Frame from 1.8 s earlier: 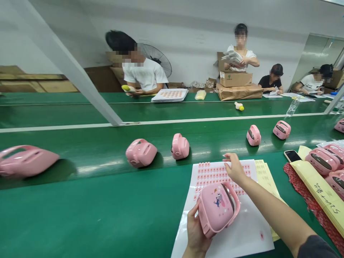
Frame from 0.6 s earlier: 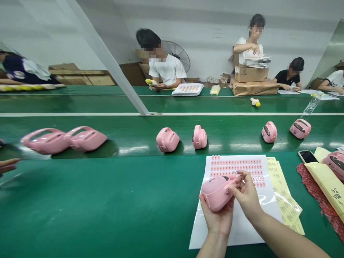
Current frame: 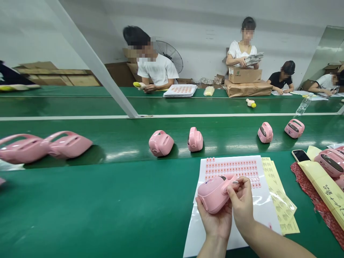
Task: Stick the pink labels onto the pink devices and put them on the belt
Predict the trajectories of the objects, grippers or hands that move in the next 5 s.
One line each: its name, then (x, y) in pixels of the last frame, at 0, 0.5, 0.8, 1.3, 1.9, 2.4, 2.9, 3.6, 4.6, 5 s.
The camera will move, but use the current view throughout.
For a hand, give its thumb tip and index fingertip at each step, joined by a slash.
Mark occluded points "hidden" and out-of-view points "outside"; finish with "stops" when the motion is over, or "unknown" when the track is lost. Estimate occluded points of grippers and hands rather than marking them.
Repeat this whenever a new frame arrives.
pink device with handle: (216, 193) (215, 191) (209, 192) (195, 197) (229, 199) (232, 200) (234, 201) (229, 169) (249, 131) (249, 131)
pink device with handle: (195, 140) (195, 140) (195, 140) (195, 140) (195, 140) (195, 140) (195, 140) (195, 140) (206, 142) (223, 188)
left hand: (202, 194)/(213, 180) (203, 192)/(215, 179) (195, 193)/(205, 180) (178, 199)/(188, 187) (229, 224)/(215, 188) (231, 224)/(219, 188) (233, 222)/(224, 193) (219, 194)/(214, 178) (210, 179)/(211, 170) (197, 203)/(207, 175)
right hand: (228, 185)/(235, 183) (232, 192)/(235, 178) (224, 177)/(231, 159) (214, 163)/(208, 148) (228, 193)/(217, 165) (233, 192)/(227, 166) (233, 196)/(233, 169) (236, 152)/(236, 141) (222, 138)/(227, 132) (238, 177)/(240, 162)

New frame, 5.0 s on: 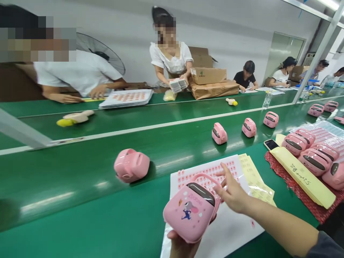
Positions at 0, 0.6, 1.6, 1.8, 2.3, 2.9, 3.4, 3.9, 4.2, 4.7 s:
pink device with handle: (192, 209) (189, 202) (211, 196) (210, 196) (204, 198) (183, 207) (166, 210) (150, 217) (164, 208) (172, 204)
left hand: (166, 237)/(179, 195) (166, 213)/(172, 192) (202, 187)/(195, 181) (200, 187)/(194, 181) (197, 189)/(190, 186) (195, 206)/(179, 193) (143, 221)/(147, 205) (113, 241)/(135, 204) (137, 222)/(160, 192) (150, 215)/(166, 188)
right hand: (215, 185)/(216, 168) (251, 180)/(252, 181) (216, 188)/(221, 191) (215, 188)/(219, 192) (213, 189)/(216, 194) (202, 177)/(201, 171) (185, 175)/(175, 167) (185, 169)/(185, 156) (178, 196)/(192, 170) (186, 191)/(199, 171)

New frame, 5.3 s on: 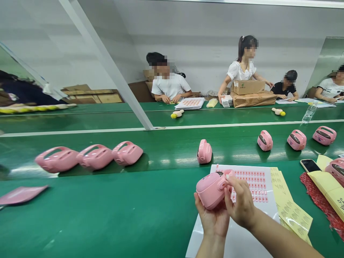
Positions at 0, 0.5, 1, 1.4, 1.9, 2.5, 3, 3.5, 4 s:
pink device with handle: (213, 189) (210, 189) (211, 188) (208, 188) (206, 188) (195, 194) (214, 190) (234, 205) (235, 206)
left hand: (199, 193)/(214, 179) (197, 191)/(211, 174) (197, 192)/(209, 179) (197, 193)/(210, 176) (195, 192)/(208, 178) (187, 195)/(189, 188) (221, 202)/(198, 183) (233, 226)/(226, 194) (233, 226)/(226, 196)
right hand: (229, 190)/(229, 179) (228, 196)/(223, 180) (226, 173)/(225, 158) (228, 189)/(226, 179) (224, 197)/(213, 185) (219, 167)/(213, 155) (223, 171)/(224, 154) (236, 196)/(223, 168) (239, 195)/(220, 166)

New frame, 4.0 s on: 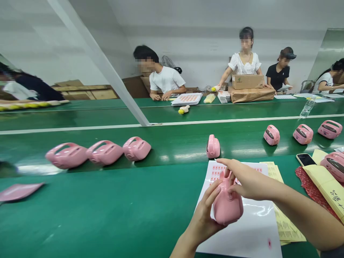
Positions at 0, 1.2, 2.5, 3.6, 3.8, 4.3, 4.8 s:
pink device with handle: (228, 201) (229, 198) (250, 137) (265, 136) stops
pink device with handle: (213, 147) (213, 147) (213, 147) (227, 185) (223, 190) (224, 190) (233, 194)
left hand: (228, 219)/(221, 191) (222, 192)/(226, 171) (239, 198)/(242, 191) unknown
right hand: (233, 190)/(214, 162) (235, 193)/(227, 179) (253, 134)/(258, 123) (239, 174)/(244, 157) (275, 177)/(275, 176) (283, 187)/(283, 190) (285, 185)/(287, 190)

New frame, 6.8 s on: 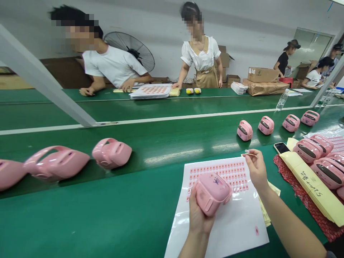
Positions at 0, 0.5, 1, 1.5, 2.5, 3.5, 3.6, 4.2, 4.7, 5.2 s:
pink device with handle: (212, 193) (203, 205) (272, 162) stops
white sheet of pink labels: (217, 206) (217, 206) (222, 205) (236, 213) (231, 223) (229, 220) (229, 219) (228, 215) (224, 218) (223, 223)
left hand: (196, 185)/(203, 177) (184, 207)/(196, 191) (194, 175)/(183, 169) (207, 193)/(185, 181) (194, 224)/(204, 214) (204, 203)/(208, 200) (190, 205)/(197, 215) (198, 205)/(207, 194) (215, 193)/(216, 172) (230, 198)/(231, 178)
right hand: (244, 160)/(243, 156) (217, 186)/(216, 179) (281, 159)/(278, 148) (230, 186)/(225, 166) (213, 207)/(212, 173) (207, 217)/(205, 180) (207, 214)/(206, 180) (239, 168)/(245, 152) (244, 175)/(252, 159) (244, 182)/(252, 162)

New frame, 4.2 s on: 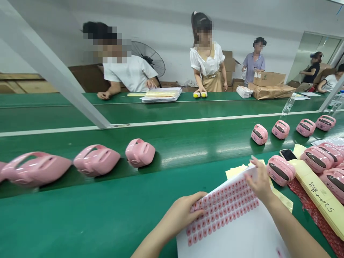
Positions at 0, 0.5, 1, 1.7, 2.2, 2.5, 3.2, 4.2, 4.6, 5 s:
pink device with handle: (281, 171) (281, 171) (281, 171) (281, 171) (281, 171) (281, 171) (281, 171) (248, 185) (208, 207) (201, 200)
white sheet of pink labels: (232, 225) (228, 228) (227, 233) (226, 234) (225, 237) (225, 237) (226, 237) (215, 231) stops
left hand: (202, 211)/(211, 200) (219, 199)/(220, 178) (234, 206)/(235, 184) (223, 204)/(230, 190) (214, 206)/(221, 192) (208, 203)/(209, 211) (193, 212)/(199, 205) (210, 227)/(210, 187) (180, 221)/(204, 195) (180, 208)/(197, 188)
right hand: (244, 175)/(250, 158) (249, 183)/(257, 165) (248, 190)/(257, 169) (244, 193)/(234, 176) (242, 192)/(230, 178) (242, 195)/(231, 174) (243, 191)/(233, 179) (256, 167)/(259, 155) (244, 173)/(242, 158) (243, 176)/(240, 163)

